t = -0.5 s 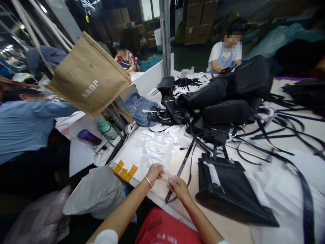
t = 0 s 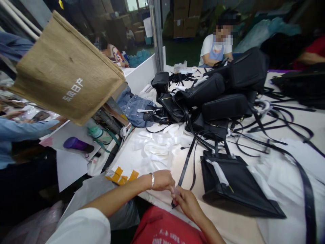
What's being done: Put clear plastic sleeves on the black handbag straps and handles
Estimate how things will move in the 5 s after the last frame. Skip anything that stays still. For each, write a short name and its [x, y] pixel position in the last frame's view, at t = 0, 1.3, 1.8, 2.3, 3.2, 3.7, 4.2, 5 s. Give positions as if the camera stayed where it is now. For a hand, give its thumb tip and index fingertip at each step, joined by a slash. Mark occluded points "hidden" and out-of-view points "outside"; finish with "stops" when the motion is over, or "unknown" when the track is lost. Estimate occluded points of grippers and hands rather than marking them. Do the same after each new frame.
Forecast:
left hand: [174, 192]/[173, 189] [169, 184]/[166, 184] [157, 142]/[155, 134] [154, 157]/[153, 154] [150, 147]/[152, 146] [155, 138]/[152, 133] [153, 148]/[152, 146] [153, 156]/[153, 148]
right hand: [175, 195]/[174, 198] [169, 149]/[172, 146] [178, 143]/[181, 142] [173, 134]/[178, 131] [173, 134]/[173, 137] [171, 138]/[174, 138] unknown

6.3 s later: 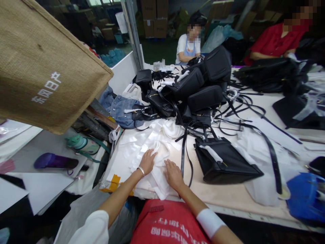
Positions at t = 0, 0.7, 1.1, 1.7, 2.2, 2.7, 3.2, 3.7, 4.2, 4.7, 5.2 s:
clear plastic sleeve: hidden [161, 185] [166, 185] [169, 185] [159, 187] [161, 184] [163, 185] [164, 183] stops
pile of clear plastic sleeves: [153, 150] [150, 143] stops
left hand: [151, 162]/[158, 153] [165, 169]/[173, 163] [164, 174]/[166, 176] [168, 179]/[169, 180] [163, 171]/[165, 168] [164, 171]/[166, 167] [166, 169]/[166, 171] [169, 174]/[166, 174] [169, 173]/[173, 172] [166, 171]/[167, 176] [171, 173]/[170, 168]
right hand: [166, 172]/[165, 162] [167, 183]/[166, 185] [172, 186]/[174, 188] [175, 178]/[174, 179] [167, 193]/[160, 185] [164, 181]/[166, 183] [172, 173]/[173, 178] [173, 170]/[174, 169] [175, 169]/[176, 173] [173, 173]/[175, 176] [173, 171]/[175, 175]

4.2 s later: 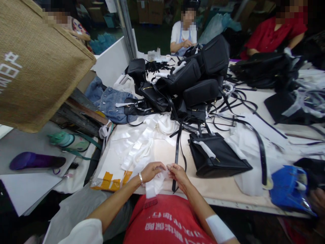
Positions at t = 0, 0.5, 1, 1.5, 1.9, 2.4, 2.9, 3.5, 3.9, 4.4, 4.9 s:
clear plastic sleeve: [158, 180] [159, 181] [158, 180] [159, 180] [156, 180] [155, 180] [156, 180] [156, 180] [157, 178] [160, 174] [161, 173]
black handbag strap: [177, 151] [177, 151] [177, 151] [177, 151] [171, 157] [179, 150] [180, 151] [179, 150] [180, 149] [182, 147] [178, 147]
left hand: [162, 171]/[167, 169] [160, 168]/[161, 173] [165, 170]/[164, 165] [164, 170]/[163, 170] [161, 168]/[160, 169] [162, 168]/[161, 168] [162, 168]/[161, 168] [162, 164]/[163, 162] [165, 163]/[164, 164] [168, 156]/[167, 156] [171, 156]/[169, 158]
right hand: [168, 166]/[170, 169] [166, 170]/[169, 172] [166, 168]/[168, 172] [169, 167]/[171, 172] [175, 177]/[177, 174] [176, 159]/[178, 158] [176, 159]/[178, 159] [173, 159]/[175, 160] [175, 157]/[177, 158] [177, 156]/[178, 156] [177, 155]/[176, 155]

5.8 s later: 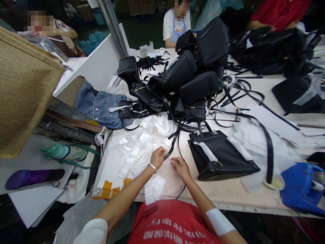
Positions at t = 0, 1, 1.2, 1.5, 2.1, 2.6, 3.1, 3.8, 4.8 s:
clear plastic sleeve: [161, 171] [166, 176] [171, 173] [170, 174] [162, 180] [161, 180] [161, 180] [165, 178] [170, 173]
black handbag strap: [172, 146] [176, 150] [177, 152] [178, 153] [178, 154] [178, 154] [178, 154] stops
black handbag strap: [182, 157] [182, 157] [182, 157] [182, 157] [187, 184] [196, 178] [194, 177] [191, 172] [186, 154]
left hand: [167, 153]/[167, 154] [174, 161]/[175, 157] [173, 175]/[174, 172] [170, 177]/[168, 177] [168, 177]/[166, 178] [165, 177]/[164, 178] [165, 177]/[165, 178] [167, 179]/[166, 178] [170, 174]/[170, 176]
right hand: [171, 162]/[170, 161] [175, 176]/[176, 176] [175, 174]/[176, 176] [174, 176]/[175, 176] [183, 192]/[180, 186] [185, 185]/[182, 184] [180, 178]/[178, 175] [173, 179]/[172, 179] [179, 174]/[177, 175]

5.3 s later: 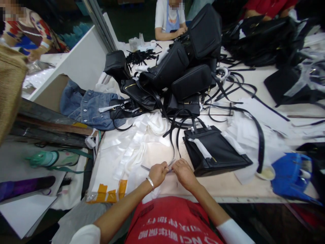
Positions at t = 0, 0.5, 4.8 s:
clear plastic sleeve: [167, 169] [171, 163] [190, 240]
black handbag strap: [173, 149] [173, 145] [186, 191]
black handbag strap: [178, 149] [182, 146] [195, 192]
left hand: [168, 169]/[168, 171] [173, 164]/[174, 164] unknown
right hand: [175, 169]/[173, 171] [179, 162]/[177, 164] [194, 211]/[185, 203]

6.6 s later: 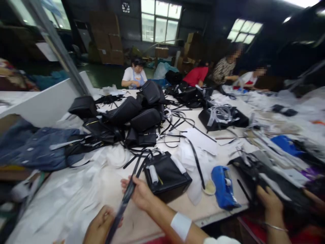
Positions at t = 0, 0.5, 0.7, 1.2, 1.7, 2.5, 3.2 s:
clear plastic sleeve: [121, 211] [118, 221] [119, 216] [122, 201] [122, 186] [128, 176] [138, 169]
black handbag strap: [130, 184] [130, 191] [133, 187] [134, 176] [136, 170] [136, 167] [141, 163]
black handbag strap: [134, 186] [133, 193] [136, 188] [137, 177] [138, 171] [139, 168] [143, 165]
left hand: [119, 211]/[115, 220] [117, 211]/[116, 216] [124, 200]/[123, 204] [125, 187]/[124, 190] [126, 177]/[125, 180] [128, 173]/[129, 175] [138, 166]/[138, 168]
right hand: [134, 176]/[128, 179] [134, 180]/[133, 180] [131, 188]/[129, 189] [144, 172]/[136, 164] [146, 163]/[140, 162] [145, 167]/[137, 164] [145, 165]/[143, 165]

